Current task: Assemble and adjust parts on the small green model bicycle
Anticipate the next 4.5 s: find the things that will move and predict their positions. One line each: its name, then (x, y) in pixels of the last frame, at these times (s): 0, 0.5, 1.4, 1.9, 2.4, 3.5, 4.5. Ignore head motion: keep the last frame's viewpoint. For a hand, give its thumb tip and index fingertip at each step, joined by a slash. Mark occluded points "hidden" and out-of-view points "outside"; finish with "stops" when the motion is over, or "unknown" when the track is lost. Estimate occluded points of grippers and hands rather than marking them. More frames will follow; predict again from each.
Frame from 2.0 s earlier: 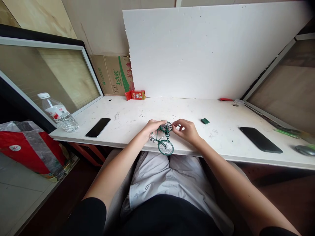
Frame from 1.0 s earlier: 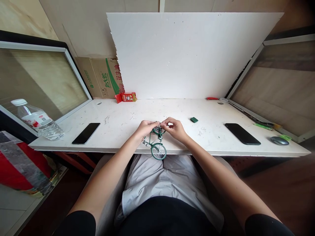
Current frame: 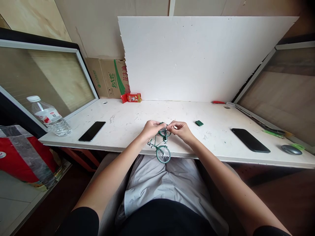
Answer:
right hand: (168, 128)/(168, 130) (169, 130)/(167, 130) (170, 131)/(168, 131) (168, 129)/(168, 130) (167, 129)/(167, 131) (169, 131)/(168, 132) (177, 119)/(178, 120)

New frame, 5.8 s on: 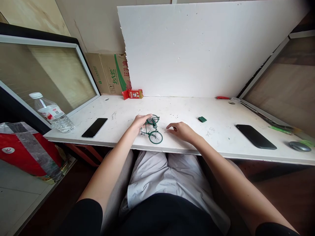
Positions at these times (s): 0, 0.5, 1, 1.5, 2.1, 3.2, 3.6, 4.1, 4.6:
small green model bicycle: (153, 129) (153, 130) (155, 132) (162, 135) (162, 136) (162, 137) (164, 139) stops
left hand: (154, 114)/(152, 118) (155, 114)/(154, 118) (160, 114)/(157, 119) (169, 117)/(164, 121) (168, 118)/(165, 121) unknown
right hand: (169, 131)/(167, 131) (166, 131)/(164, 133) (169, 125)/(167, 126) (169, 121)/(168, 121) (168, 121)/(168, 124) (168, 122)/(168, 125) (168, 122)/(171, 128) (169, 121)/(172, 128) (176, 114)/(173, 114)

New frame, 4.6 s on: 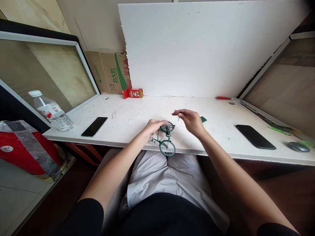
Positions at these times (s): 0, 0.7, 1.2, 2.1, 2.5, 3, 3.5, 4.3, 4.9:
small green model bicycle: (166, 138) (167, 140) (167, 140) (167, 140) (168, 138) (165, 132) (162, 126) (160, 119) (161, 114)
small black-handled screwdriver: (179, 117) (175, 120) (175, 120) (175, 121) (175, 120) (174, 117) stops
left hand: (170, 121)/(166, 125) (171, 122)/(169, 125) (171, 123)/(170, 125) (171, 123)/(169, 126) (170, 120)/(168, 124) (166, 112)/(165, 116) (165, 109)/(162, 110) (165, 109)/(161, 108) (164, 112)/(161, 109)
right hand: (177, 114)/(174, 114) (174, 116)/(174, 118) (173, 116)/(173, 119) (172, 119)/(170, 115) (173, 117)/(173, 118) (174, 117)/(181, 123) (176, 117)/(176, 120) (174, 118)/(173, 119) (176, 115)/(173, 125)

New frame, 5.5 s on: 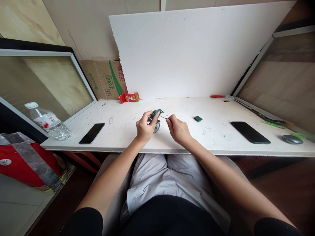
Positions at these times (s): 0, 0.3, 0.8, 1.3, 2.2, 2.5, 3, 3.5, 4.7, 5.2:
small green model bicycle: (156, 119) (155, 119) (155, 119) (155, 117) (157, 116) (156, 115) (152, 114) (158, 114) (161, 114) (162, 111)
small black-handled screwdriver: (167, 119) (166, 118) (165, 119) (165, 120) (166, 119) (165, 119) (167, 118) (182, 110) (176, 117) (173, 116)
left hand: (158, 115)/(154, 113) (158, 115)/(153, 113) (158, 116)/(154, 113) (157, 116)/(155, 113) (158, 115)/(156, 111) (157, 116)/(155, 110) (155, 114)/(155, 110) (159, 120)/(164, 121) (164, 122)/(164, 122) (164, 122)/(162, 120)
right hand: (167, 121)/(168, 124) (167, 118)/(167, 126) (166, 119)/(165, 124) (166, 117)/(166, 126) (168, 118)/(164, 126) (167, 116)/(166, 126) (167, 115)/(170, 124) (170, 115)/(176, 118) (172, 124)/(174, 124) (168, 124)/(171, 124)

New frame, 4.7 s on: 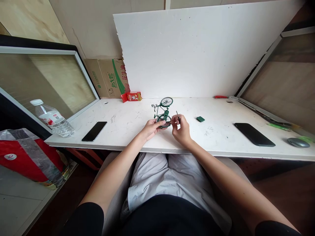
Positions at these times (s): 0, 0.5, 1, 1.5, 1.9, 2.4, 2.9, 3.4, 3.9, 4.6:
small green model bicycle: (163, 113) (164, 110) (168, 114) (170, 116) (171, 116) (169, 115) (169, 117) (136, 108) (127, 107) (125, 104)
small black-handled screwdriver: (178, 117) (175, 116) (182, 114) (183, 115) (183, 115) (183, 114) (181, 116) (170, 125) (169, 126) (167, 126)
left hand: (166, 122)/(166, 121) (166, 122)/(164, 119) (166, 123)/(165, 121) (169, 127)/(168, 123) (168, 127)/(167, 122) (168, 124)/(167, 121) (167, 124)/(166, 121) (139, 111)/(136, 112) (129, 109)/(126, 110) (123, 105)/(124, 105)
right hand: (173, 124)/(176, 124) (170, 124)/(173, 123) (170, 119)/(177, 121) (170, 120)/(178, 121) (170, 120)/(179, 120) (171, 120)/(179, 120) (170, 121)/(176, 121) (169, 125)/(168, 127) (153, 121)/(151, 121) (136, 117)/(135, 119)

